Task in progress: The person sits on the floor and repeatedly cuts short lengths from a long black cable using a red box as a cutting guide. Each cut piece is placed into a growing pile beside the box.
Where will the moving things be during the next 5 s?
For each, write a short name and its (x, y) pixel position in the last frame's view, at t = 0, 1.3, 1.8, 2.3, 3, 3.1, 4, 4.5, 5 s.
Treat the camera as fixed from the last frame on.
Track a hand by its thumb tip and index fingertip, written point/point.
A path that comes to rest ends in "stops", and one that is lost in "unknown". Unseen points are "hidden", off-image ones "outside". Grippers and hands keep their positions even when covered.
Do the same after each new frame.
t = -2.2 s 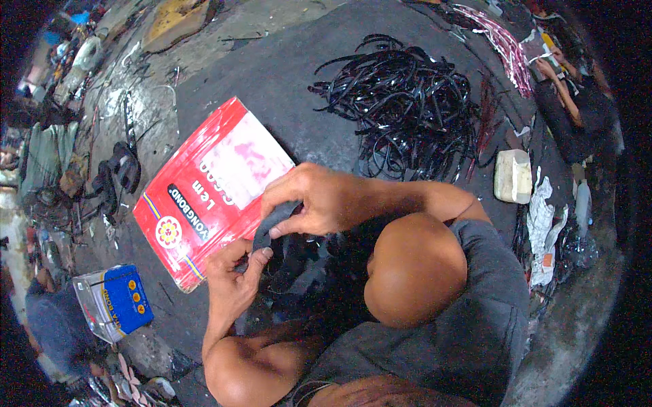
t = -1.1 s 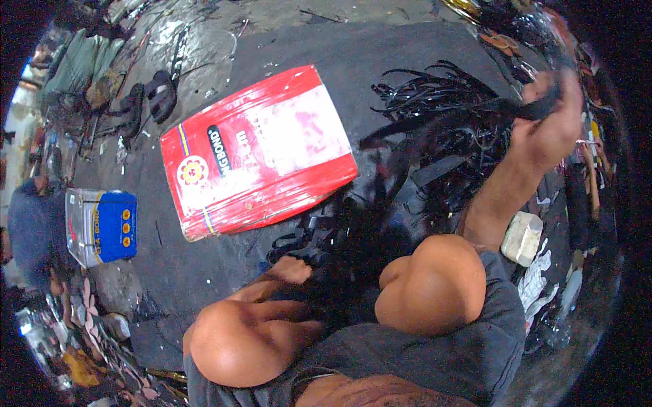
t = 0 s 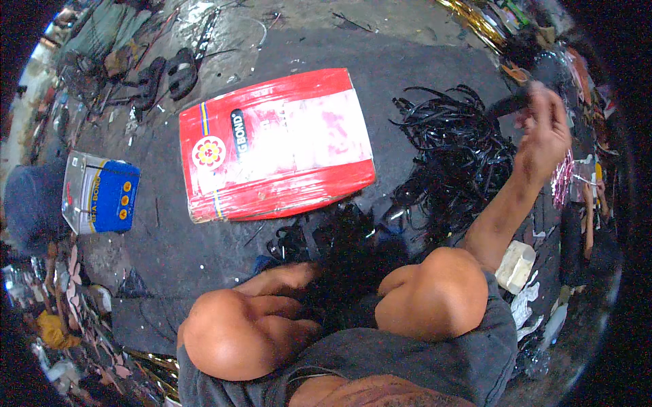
black strap strip: (501, 107) (302, 141) (244, 148) (266, 136) (261, 139) (263, 139) (273, 139) (285, 135) (284, 135)
left hand: (315, 280)/(333, 259) (209, 206)/(210, 196) (304, 117)/(303, 91) (340, 128)/(338, 120) (338, 127)/(333, 123) (338, 127)/(334, 123) (352, 122)/(350, 119) (362, 120)/(360, 117) (360, 118)/(358, 115)
right hand: (544, 96)/(546, 99) (391, 88)/(390, 84) (338, 124)/(345, 105) (353, 127)/(353, 117) (354, 134)/(353, 120) (354, 132)/(354, 119) (363, 112)/(370, 119) (377, 89)/(374, 101) (389, 115)/(393, 120)

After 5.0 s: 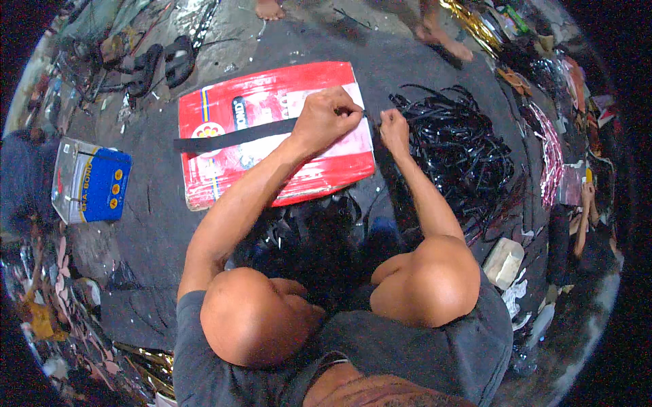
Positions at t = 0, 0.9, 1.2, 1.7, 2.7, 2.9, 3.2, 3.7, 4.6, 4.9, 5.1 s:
black strap strip: (280, 127) (368, 118) (371, 127) (367, 132) hidden hidden hidden hidden hidden hidden hidden
black strap strip: hidden hidden hidden hidden hidden hidden (366, 127) (371, 132) (470, 83) (364, 203) (361, 174)
left hand: (358, 112)/(356, 110) (358, 114)/(357, 112) (356, 114)/(357, 110) (348, 113)/(351, 110) (326, 247)/(341, 233) (331, 253)/(339, 246) (339, 132)/(338, 131) (344, 152)/(346, 150) (341, 253)/(365, 228) (350, 253)/(360, 152) (312, 228)/(316, 208)
right hand: (383, 111)/(386, 116) (372, 108)/(372, 117) (378, 118)/(380, 125) (381, 131)/(385, 126) (471, 116)/(474, 117) (453, 103)/(450, 102) (388, 126)/(368, 108) (409, 112)/(400, 109) (488, 82)/(492, 66) (404, 219)/(393, 205) (410, 146)/(402, 124)

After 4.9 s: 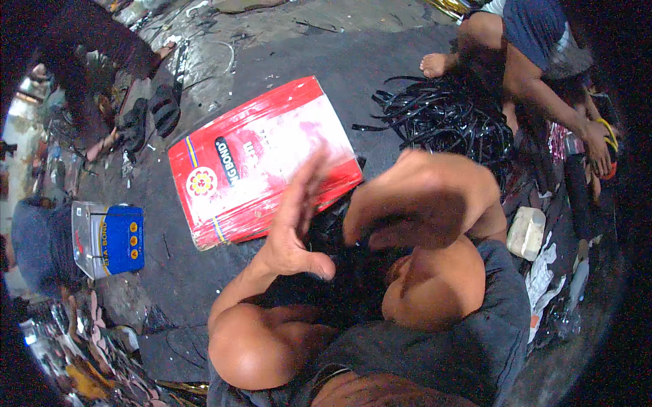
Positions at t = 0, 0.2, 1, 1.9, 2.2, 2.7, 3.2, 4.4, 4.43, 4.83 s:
black strap strip: (336, 222) (340, 189) (252, 162) (251, 154) (249, 156) (251, 153) (258, 155) (343, 123) (344, 120) (358, 136)
left hand: (341, 269)/(334, 166) (311, 248)/(312, 228) (318, 134)/(312, 110) (323, 133)/(318, 124) (320, 130)/(316, 124) (318, 125)/(316, 125) (329, 124)/(327, 121) (332, 123)/(329, 123) (331, 122)/(328, 123) (337, 123)/(336, 120)
right hand: (381, 228)/(365, 218) (372, 152)/(358, 131) (318, 131)/(320, 112) (338, 130)/(333, 116) (335, 127)/(334, 117) (335, 114)/(339, 114) (340, 113)/(343, 123) (351, 85)/(349, 97) (339, 79)/(337, 93) (364, 126)/(365, 132)

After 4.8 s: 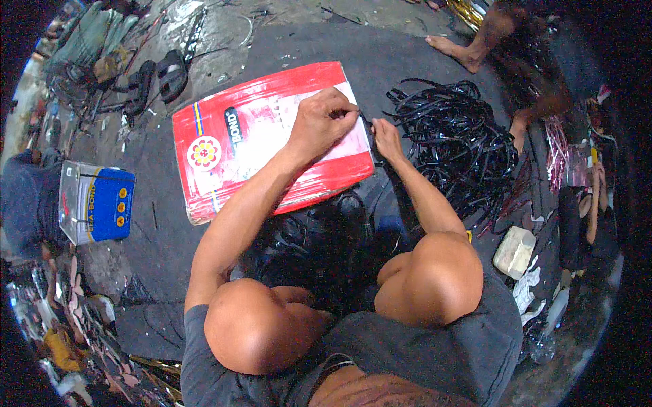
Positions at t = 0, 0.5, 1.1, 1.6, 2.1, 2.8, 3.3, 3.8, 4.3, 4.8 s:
black strap strip: hidden hidden hidden (333, 190) (326, 183) (357, 209) (255, 143) (254, 140) stops
left hand: (353, 113)/(352, 110) (347, 132)/(359, 115) (329, 253)/(332, 243) (304, 192)/(300, 194) (322, 224)/(321, 223) (367, 231)/(352, 153) (152, 188)/(154, 195) (332, 122)/(322, 92) (333, 123)/(330, 115) (333, 124)/(331, 115)
right hand: (374, 121)/(373, 127) (380, 129)/(384, 130) (497, 91)/(496, 92) (344, 212)/(333, 191) (365, 160)/(366, 149) (361, 221)/(351, 193) (355, 115)/(358, 116) (333, 117)/(332, 98) (345, 122)/(343, 109) (349, 126)/(345, 112)

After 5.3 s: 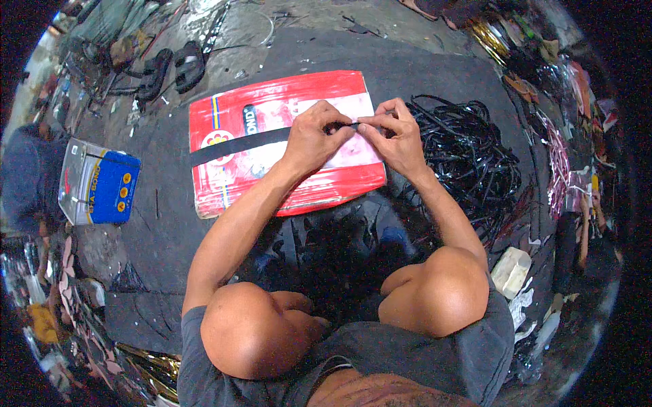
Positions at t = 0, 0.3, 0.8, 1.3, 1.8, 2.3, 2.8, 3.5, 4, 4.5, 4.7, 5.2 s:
black strap strip: (275, 136) (274, 136) (272, 135) (286, 137) (284, 139) (378, 128) (382, 142) (382, 159) hidden hidden hidden hidden
black strap strip: hidden hidden hidden hidden hidden hidden hidden hidden hidden (364, 206) (372, 190) (378, 216)
left hand: (348, 132)/(348, 123) (348, 129)/(346, 122) (347, 125)/(343, 123) (369, 125)/(366, 123) (363, 126)/(365, 123) (368, 128)/(368, 125) (369, 127)/(368, 126) (364, 144)/(376, 130) (321, 244)/(326, 228) (341, 239)/(344, 203) (346, 258)/(350, 241) (368, 248)/(367, 173)
right hand: (365, 129)/(363, 120) (364, 127)/(365, 119) (361, 120)/(369, 114) (382, 115)/(379, 126) (376, 111)/(378, 115) (407, 119)/(404, 127) (386, 128)/(388, 134) (397, 148)/(402, 142) (500, 117)/(502, 117) (373, 215)/(369, 209) (399, 154)/(397, 144) (384, 243)/(360, 221)

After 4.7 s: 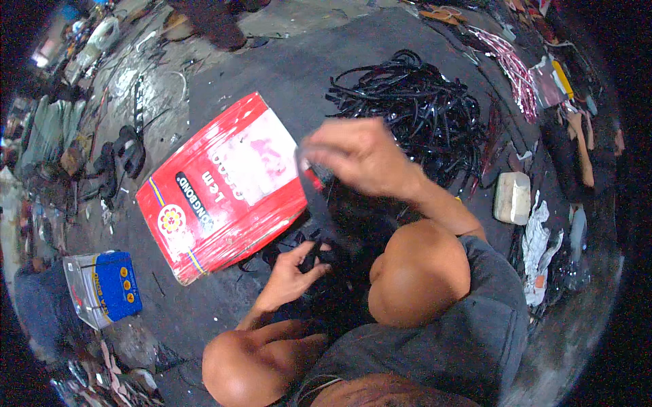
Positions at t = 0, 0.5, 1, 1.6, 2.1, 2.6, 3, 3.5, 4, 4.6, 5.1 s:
black strap strip: (314, 198) (317, 227) (332, 161) (302, 254) (218, 198) (210, 196) (211, 192) (211, 191) (211, 190) (223, 189) (226, 184)
left hand: (327, 266)/(324, 249) (330, 256)/(292, 190) (322, 258)/(327, 252) (334, 265)/(320, 207) (154, 263)/(152, 265) (264, 154)/(259, 134) (272, 154)/(269, 148) (273, 154)/(269, 148) (268, 151)/(266, 151) (283, 142)/(280, 141) (288, 140)/(286, 139)
right hand: (313, 157)/(308, 148) (331, 251)/(295, 242) (375, 60)/(345, 42) (329, 253)/(312, 249) (280, 145)/(284, 135) (272, 150)/(271, 131) (285, 149)/(281, 139) (285, 148)/(280, 137) (283, 143)/(286, 134) (289, 128)/(302, 132) (283, 105)/(294, 111)

